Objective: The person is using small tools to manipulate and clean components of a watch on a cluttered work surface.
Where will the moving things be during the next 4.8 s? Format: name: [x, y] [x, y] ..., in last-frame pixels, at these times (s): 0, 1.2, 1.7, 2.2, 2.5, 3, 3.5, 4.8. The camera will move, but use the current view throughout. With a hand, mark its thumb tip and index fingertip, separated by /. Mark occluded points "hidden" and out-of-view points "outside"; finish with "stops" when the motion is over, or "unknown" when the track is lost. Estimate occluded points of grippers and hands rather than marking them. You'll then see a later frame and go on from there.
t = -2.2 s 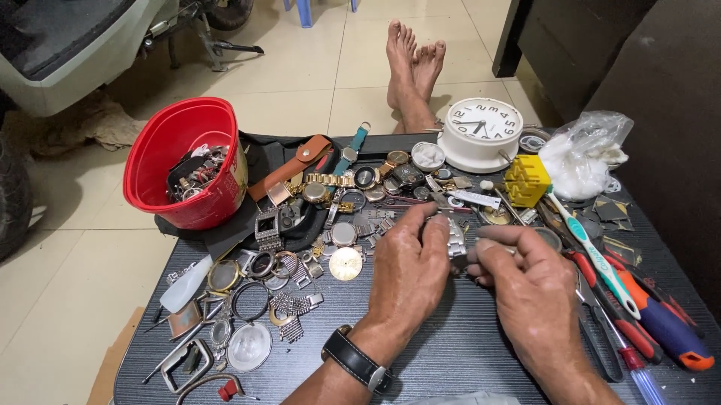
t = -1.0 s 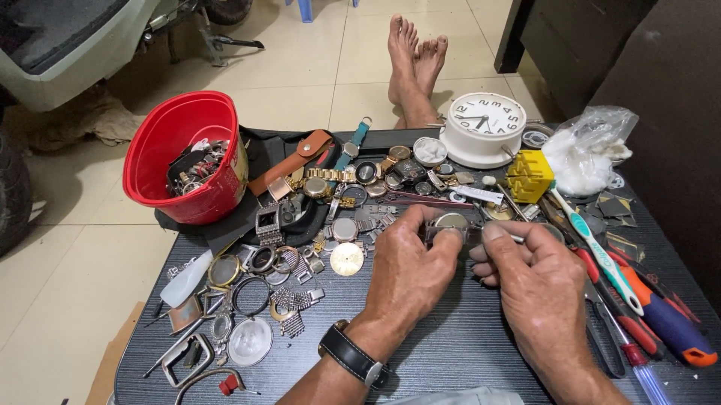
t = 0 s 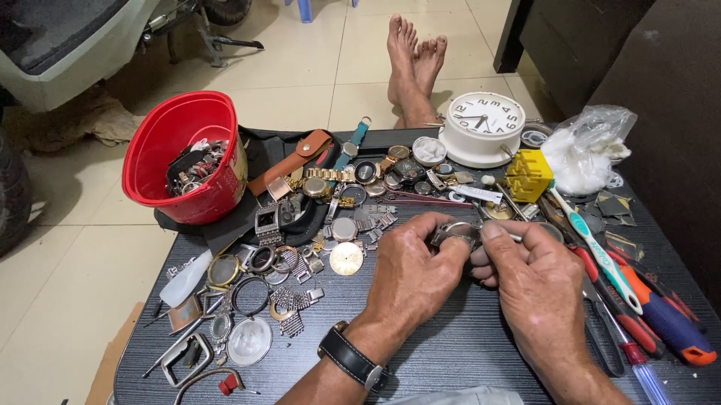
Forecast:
thin metal watch tool: [501, 235] [487, 237] [504, 235] stops
left hand: [456, 244]/[462, 233] [461, 250]/[461, 231] [452, 236]/[458, 226] [452, 239]/[458, 229] [456, 249]/[465, 233] [448, 235]/[455, 223] [464, 258]/[466, 211] [457, 228]/[452, 212]
right hand: [488, 234]/[485, 231] [479, 241]/[472, 243] [493, 233]/[487, 235] stops

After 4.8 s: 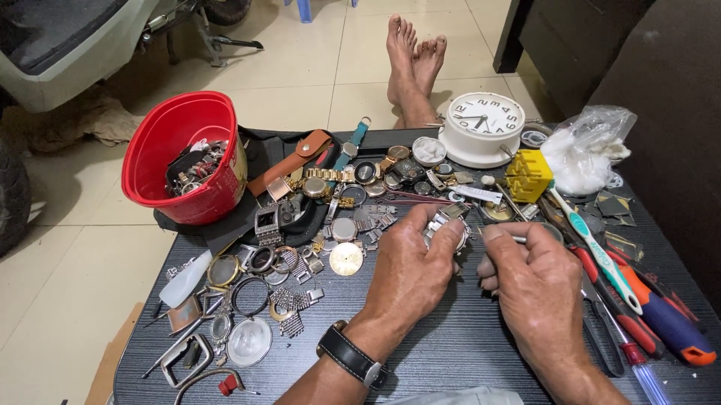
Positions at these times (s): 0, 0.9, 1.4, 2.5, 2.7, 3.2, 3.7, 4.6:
thin metal watch tool: [502, 236] [499, 237] [485, 245] [492, 239] [486, 245] [476, 248] [486, 244] [492, 237]
left hand: [457, 228]/[452, 212] [459, 232]/[455, 213] [451, 224]/[440, 208] [451, 222]/[437, 208] [450, 220]/[436, 209] [449, 217]/[431, 207] stops
right hand: [490, 235]/[485, 236] [487, 236]/[481, 239] [471, 250]/[468, 257] [483, 239]/[476, 246] [475, 247]/[469, 251] [460, 253]/[457, 259] [472, 247]/[470, 249] [481, 238]/[477, 242]

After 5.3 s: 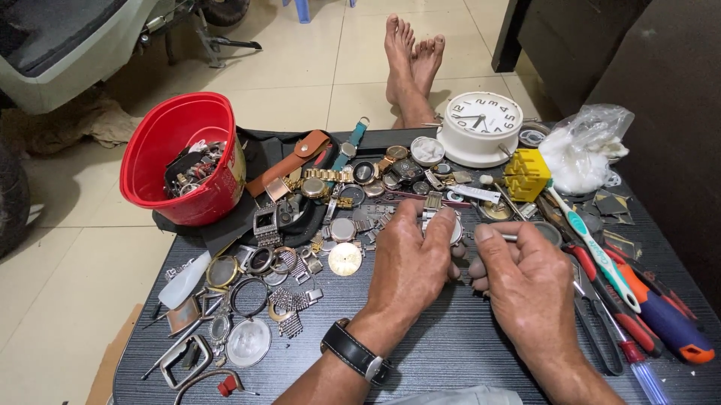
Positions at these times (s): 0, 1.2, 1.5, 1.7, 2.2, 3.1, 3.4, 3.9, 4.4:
silver metal-band wristwatch: [443, 225] [443, 225] [442, 225] [441, 225] [442, 224] [449, 232] [453, 236] [440, 226] [441, 227]
left hand: [449, 215]/[439, 211] [447, 214]/[432, 209] [447, 215]/[437, 211] [446, 215]/[435, 209] [447, 214]/[433, 205] [452, 224]/[447, 227] [458, 227]/[456, 228] [445, 216]/[433, 205] [446, 216]/[434, 210]

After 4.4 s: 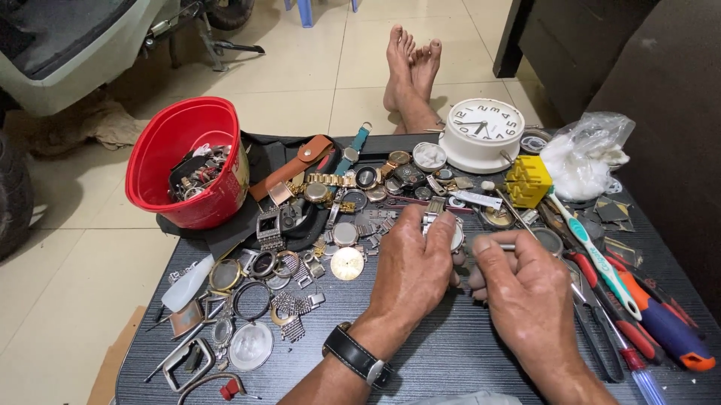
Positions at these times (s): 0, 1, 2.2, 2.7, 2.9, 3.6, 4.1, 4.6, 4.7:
left hand: [449, 220]/[437, 214] [453, 224]/[448, 226] [456, 227]/[453, 239] [455, 228]/[454, 236] [450, 218]/[438, 211] [445, 212]/[444, 229] [446, 212]/[444, 227] [444, 210]/[440, 220] [445, 210]/[440, 220]

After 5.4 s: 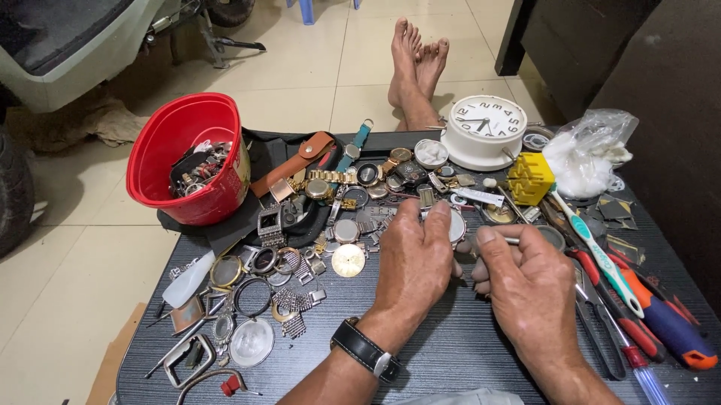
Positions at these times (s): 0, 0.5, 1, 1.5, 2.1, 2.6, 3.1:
silver metal-band wristwatch: [446, 224] [444, 223] [445, 224] [451, 231] [446, 223] [445, 225] [461, 241]
thin metal watch tool: [497, 239] [494, 240] [496, 239] [502, 237] [480, 245] [491, 242] [497, 237]
left hand: [448, 209]/[442, 222] [445, 207]/[442, 219] [447, 209]/[437, 209] [452, 218]/[446, 231] [446, 207]/[441, 219] [444, 210]/[441, 221] [460, 222]/[459, 245]
right hand: [483, 240]/[480, 242] [481, 242]/[480, 244] [480, 240]/[480, 241] [489, 235]/[486, 237] [467, 248]/[464, 253] [476, 243]/[473, 245] [484, 237]/[481, 239]

